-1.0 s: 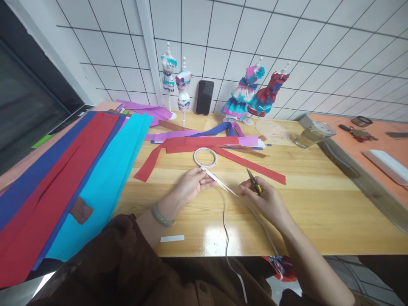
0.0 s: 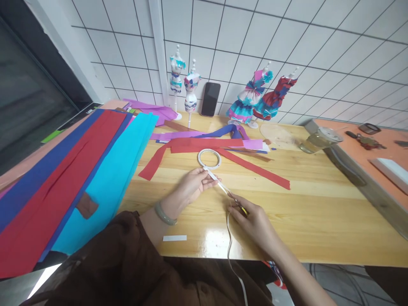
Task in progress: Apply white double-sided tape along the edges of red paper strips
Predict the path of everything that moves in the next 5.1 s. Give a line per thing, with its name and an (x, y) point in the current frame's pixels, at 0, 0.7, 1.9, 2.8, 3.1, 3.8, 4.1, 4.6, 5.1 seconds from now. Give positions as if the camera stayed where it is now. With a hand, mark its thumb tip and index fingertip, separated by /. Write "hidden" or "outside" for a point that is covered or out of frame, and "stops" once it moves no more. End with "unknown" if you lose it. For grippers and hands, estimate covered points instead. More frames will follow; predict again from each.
yellow and black thread snips: (240, 207) (272, 244) (258, 185) (223, 193) (223, 191) (224, 189) stops
right hand: (231, 208)/(228, 195) (262, 259)/(250, 253) (257, 189)/(248, 190) (227, 190)/(224, 195) (226, 188)/(223, 193) (227, 189)/(224, 192) (227, 189)/(225, 192) stops

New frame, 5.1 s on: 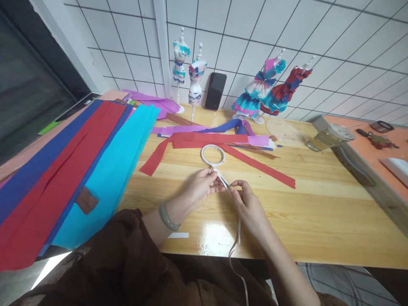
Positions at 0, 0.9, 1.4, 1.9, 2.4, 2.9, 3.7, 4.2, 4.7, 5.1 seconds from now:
yellow and black thread snips: (226, 184) (253, 191) (230, 187) (229, 184) (226, 181) stops
right hand: (232, 188)/(231, 188) (256, 192)/(250, 199) (236, 187)/(232, 192) (234, 185)/(231, 190) (230, 181)/(228, 187) (228, 179)/(227, 185) (227, 182)/(227, 186) (228, 182)/(228, 186) stops

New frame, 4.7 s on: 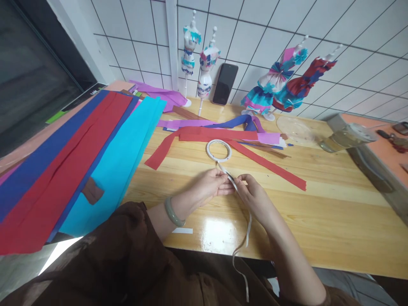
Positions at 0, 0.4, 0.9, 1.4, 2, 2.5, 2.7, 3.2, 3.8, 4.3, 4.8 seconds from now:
yellow and black thread snips: (232, 180) (232, 180) (232, 180) (237, 184) (238, 188) (282, 183) (288, 189) (299, 198) stops
left hand: (230, 177)/(228, 176) (230, 178)/(229, 177) (231, 177)/(229, 176) (230, 176)/(236, 181) (225, 169)/(225, 172) (217, 160)/(220, 163) (215, 160)/(220, 161) (220, 163)/(222, 165) (227, 173)/(226, 174) (228, 172)/(227, 173) (230, 171)/(227, 174)
right hand: (237, 180)/(236, 185) (237, 181)/(237, 186) (237, 182)/(237, 185) (240, 184)/(241, 187) (242, 191)/(243, 193) (270, 187)/(276, 184) (285, 194)/(289, 187) (245, 181)/(239, 177) (223, 160)/(218, 159) (231, 167)/(228, 176) (233, 180)/(228, 193)

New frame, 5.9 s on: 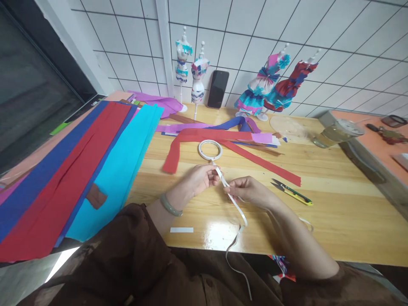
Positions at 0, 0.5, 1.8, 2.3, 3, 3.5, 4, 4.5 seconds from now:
yellow and black thread snips: (293, 193) (293, 193) (239, 185) (237, 186) (241, 188) (255, 191) (241, 190) (238, 189)
left hand: (218, 167)/(219, 169) (218, 166)/(218, 167) (219, 167)/(220, 167) (221, 168)/(223, 169) (222, 170)/(223, 171) (220, 168)/(222, 171) (223, 170)/(225, 172) (225, 170)/(226, 172)
right hand: (225, 189)/(230, 198) (233, 185)/(235, 196) (243, 187)/(239, 193) (243, 189)/(243, 200) (247, 190)/(245, 204) (259, 188)/(257, 206) (246, 190)/(250, 208) (240, 187)/(239, 203)

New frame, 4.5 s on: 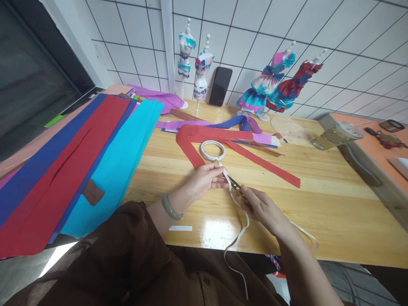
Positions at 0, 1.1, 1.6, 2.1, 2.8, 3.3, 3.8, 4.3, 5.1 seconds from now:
yellow and black thread snips: (239, 189) (233, 183) (241, 194) (261, 210) (236, 191) (233, 185) (230, 180) (229, 180) (227, 178)
left hand: (226, 169)/(227, 171) (223, 167)/(224, 172) (222, 167)/(225, 171) (219, 164)/(222, 168) (222, 166)/(223, 171) stops
right hand: (241, 187)/(239, 203) (239, 185)/(234, 199) (245, 197)/(241, 209) (265, 205)/(251, 213) (240, 192)/(234, 202) (237, 187)/(235, 202) (235, 184)/(228, 193) (234, 181)/(227, 191) (232, 181)/(227, 191)

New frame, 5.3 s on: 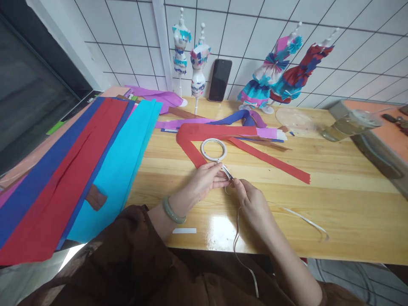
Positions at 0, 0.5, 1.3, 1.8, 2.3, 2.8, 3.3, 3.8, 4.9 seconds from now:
yellow and black thread snips: (230, 178) (229, 177) (229, 176) (229, 175) (233, 178) (262, 189) (285, 204) (246, 169) (248, 173)
left hand: (224, 166)/(226, 170) (224, 165)/(226, 170) (223, 164)/(226, 169) (224, 164)/(226, 170) (221, 163)/(223, 167) (222, 164)/(223, 169) (223, 164)/(223, 169) (226, 169)/(227, 173) (218, 167)/(220, 151)
right hand: (236, 181)/(232, 192) (235, 180)/(233, 193) (234, 180)/(236, 194) (234, 180)/(236, 194) (237, 185)/(236, 197) (266, 196)/(263, 210) (271, 209)/(273, 216) (233, 177)/(238, 177) (231, 184)/(240, 180)

